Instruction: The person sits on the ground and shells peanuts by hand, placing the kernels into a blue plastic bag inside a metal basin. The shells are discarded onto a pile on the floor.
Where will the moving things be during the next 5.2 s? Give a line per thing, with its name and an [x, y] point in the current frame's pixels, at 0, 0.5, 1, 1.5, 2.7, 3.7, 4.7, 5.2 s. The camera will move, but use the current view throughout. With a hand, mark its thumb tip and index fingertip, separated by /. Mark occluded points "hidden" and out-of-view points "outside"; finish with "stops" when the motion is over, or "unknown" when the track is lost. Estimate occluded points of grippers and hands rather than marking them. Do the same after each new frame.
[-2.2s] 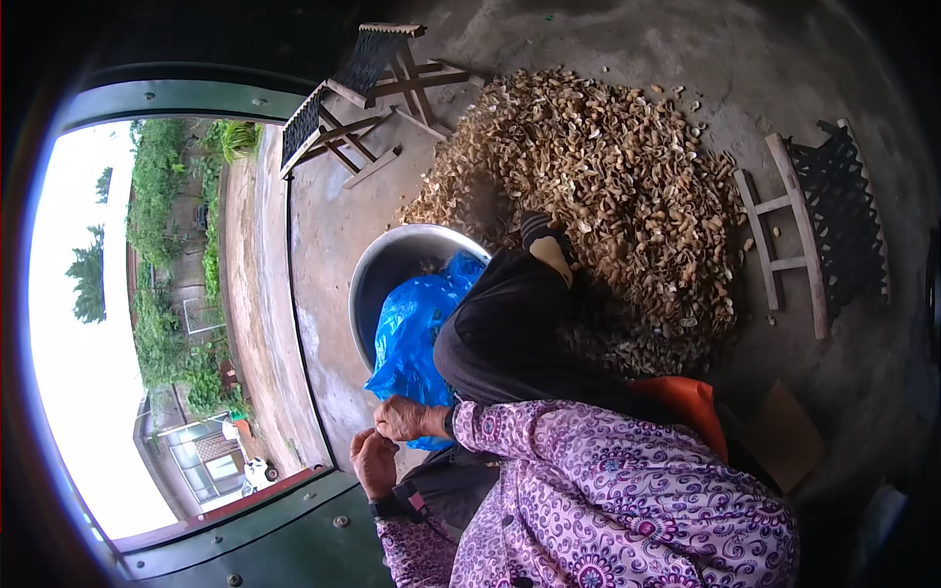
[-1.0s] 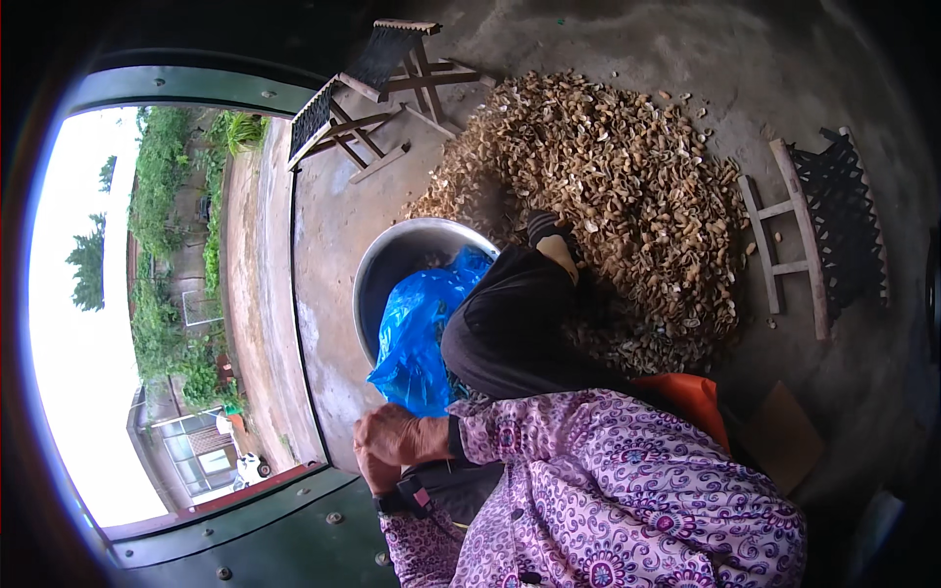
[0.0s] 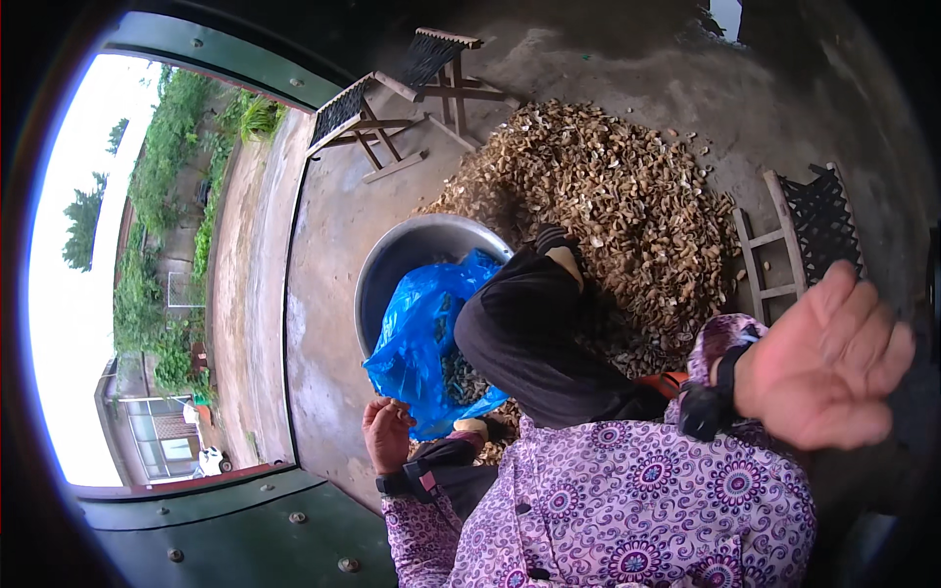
peanut pod: hidden [382, 434] [393, 422] [405, 431] [434, 362] [421, 360] [423, 366] [393, 391]
left hand: [388, 407]/[389, 402] [365, 436]/[366, 431] [373, 425]/[374, 420] [389, 432]/[388, 427] [434, 365]/[436, 363] [420, 363]/[424, 362] [420, 369]/[418, 366] [397, 394]/[394, 389]
right hand: [878, 448]/[898, 333] [520, 286]/[524, 251] [689, 204]/[661, 196] [586, 292]/[592, 290] [468, 337]/[468, 327] [424, 359]/[428, 358] [432, 360]/[429, 357] [398, 387]/[402, 389]

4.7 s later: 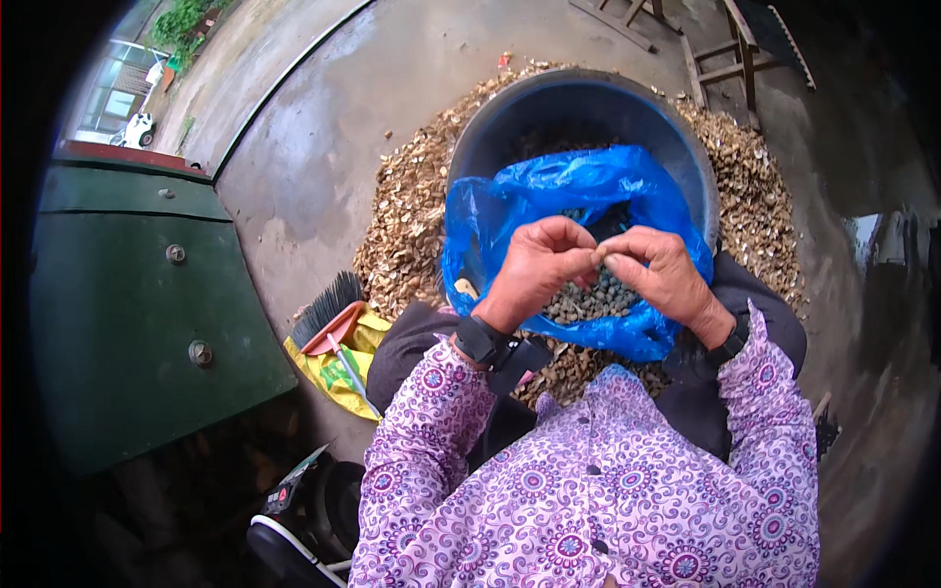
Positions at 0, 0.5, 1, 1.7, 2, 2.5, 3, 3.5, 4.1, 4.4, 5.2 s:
peanut pod: [597, 257] [542, 252] [583, 242] hidden hidden hidden hidden [696, 242] [653, 248] hidden hidden
left hand: [597, 259]/[597, 254] [540, 258]/[542, 249] [579, 251]/[580, 239] [712, 252]/[709, 240] [729, 248]/[727, 236] [729, 233]/[724, 225] [686, 185]/[677, 179] [626, 221]/[629, 211] [650, 266]/[646, 250] [636, 249]/[635, 229] [603, 231]/[604, 222]
right hand: [616, 264]/[608, 253] [562, 259]/[559, 263] [596, 248]/[588, 238] [724, 240]/[715, 237] [738, 242]/[728, 239] [726, 234]/[719, 237] [704, 197]/[688, 192] [702, 239]/[697, 240] [652, 246]/[644, 257] [716, 210]/[703, 220] [624, 289]/[625, 283]

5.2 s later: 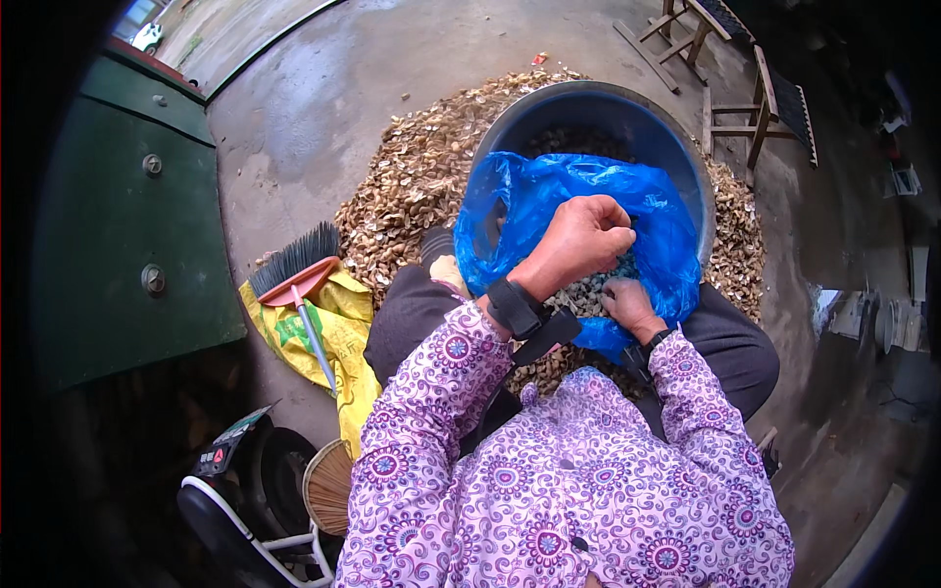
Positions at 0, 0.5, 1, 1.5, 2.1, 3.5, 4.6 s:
peanut pod: hidden hidden [622, 272] [623, 257] [626, 262] [643, 262] [630, 249]
left hand: [630, 235]/[627, 228] [625, 245]/[621, 234] [628, 282]/[619, 269] [627, 261]/[619, 257] [628, 268]/[620, 261] [626, 261]/[622, 260] [627, 243]/[630, 242]
right hand: [605, 300]/[606, 294] [608, 286]/[608, 283] [625, 273]/[621, 287] [635, 264]/[622, 255] [631, 267]/[624, 261] [651, 260]/[640, 260] [690, 262]/[673, 254]

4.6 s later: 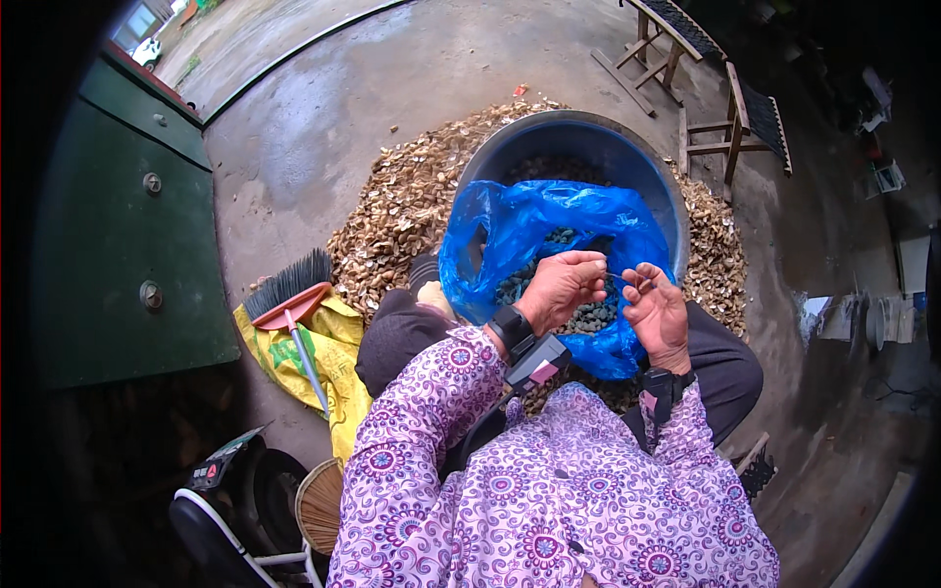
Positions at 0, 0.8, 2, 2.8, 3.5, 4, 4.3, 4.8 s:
peanut pod: [604, 266] [614, 280] [613, 284] [608, 286] [607, 284] [605, 284] hidden hidden
left hand: [601, 261]/[604, 260] [611, 277]/[611, 274] [614, 288]/[612, 282] [605, 285]/[605, 289] [596, 279]/[596, 278] [602, 270]/[603, 281] [607, 256]/[614, 283] [576, 210]/[585, 236]
right hand: [662, 274]/[645, 268] [621, 279]/[612, 277] [620, 291]/[615, 284] [613, 290]/[610, 288] [615, 283]/[610, 283] [588, 290]/[595, 277] [596, 289]/[599, 280] [704, 263]/[717, 252]

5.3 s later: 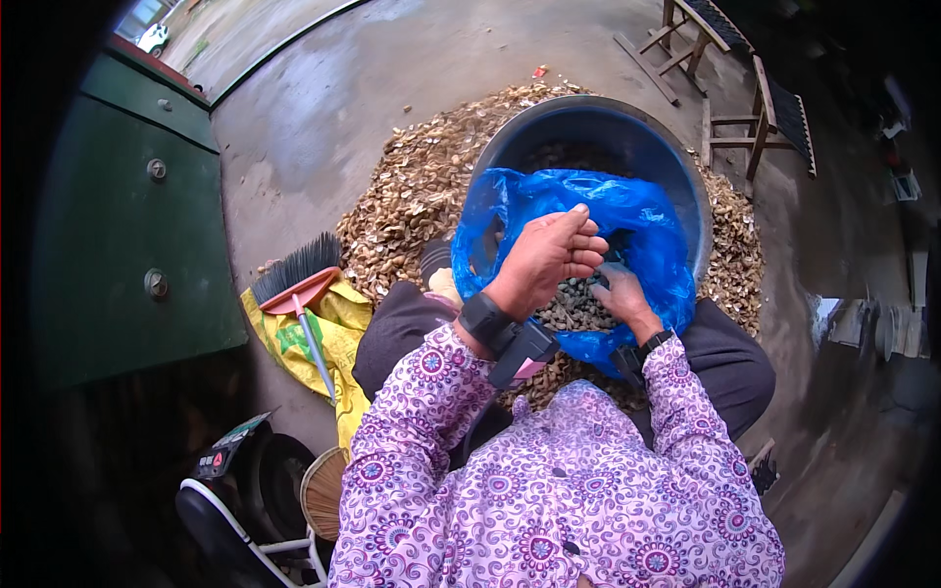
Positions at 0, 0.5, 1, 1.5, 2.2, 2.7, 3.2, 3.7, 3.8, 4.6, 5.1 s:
peanut pod: hidden hidden hidden [603, 267] [628, 265] [634, 278] [637, 292] [624, 300] [623, 300] [629, 306] [624, 288]
left hand: [584, 205]/[595, 229] [595, 212]/[604, 235] [590, 219]/[600, 241] [594, 231]/[593, 250] [633, 267]/[631, 259] [638, 285]/[633, 276] [639, 298]/[636, 291] [629, 307]/[620, 302] [627, 305]/[616, 301] [632, 313]/[624, 312] [614, 284]/[610, 286]
right hand: [593, 288]/[591, 265] [614, 312]/[612, 307] [605, 282]/[596, 269] [606, 271]/[610, 268] [632, 283]/[628, 268] [642, 288]/[636, 279] [645, 300]/[640, 294] [631, 306]/[628, 305] [627, 305]/[623, 302] [635, 314]/[630, 315] [628, 290]/[624, 292]

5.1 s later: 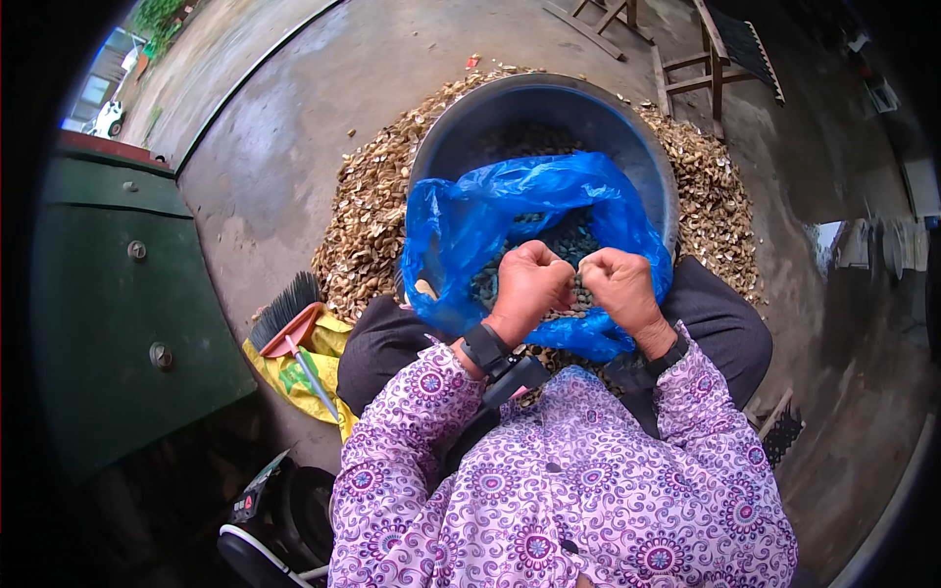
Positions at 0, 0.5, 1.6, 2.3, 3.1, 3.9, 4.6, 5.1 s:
left hand: [568, 267]/[564, 270] [583, 277]/[575, 269] [560, 267]/[560, 260] [569, 261]/[568, 256] [580, 278]/[578, 275] [569, 266]/[563, 271] [585, 273]/[581, 265] [567, 251]/[568, 246]
right hand: [587, 270]/[585, 272] [580, 259]/[574, 266] [594, 280]/[594, 271] [580, 270]/[577, 264] [587, 280]/[580, 272] [592, 264]/[586, 268] [588, 262]/[582, 266] [643, 224]/[631, 224]

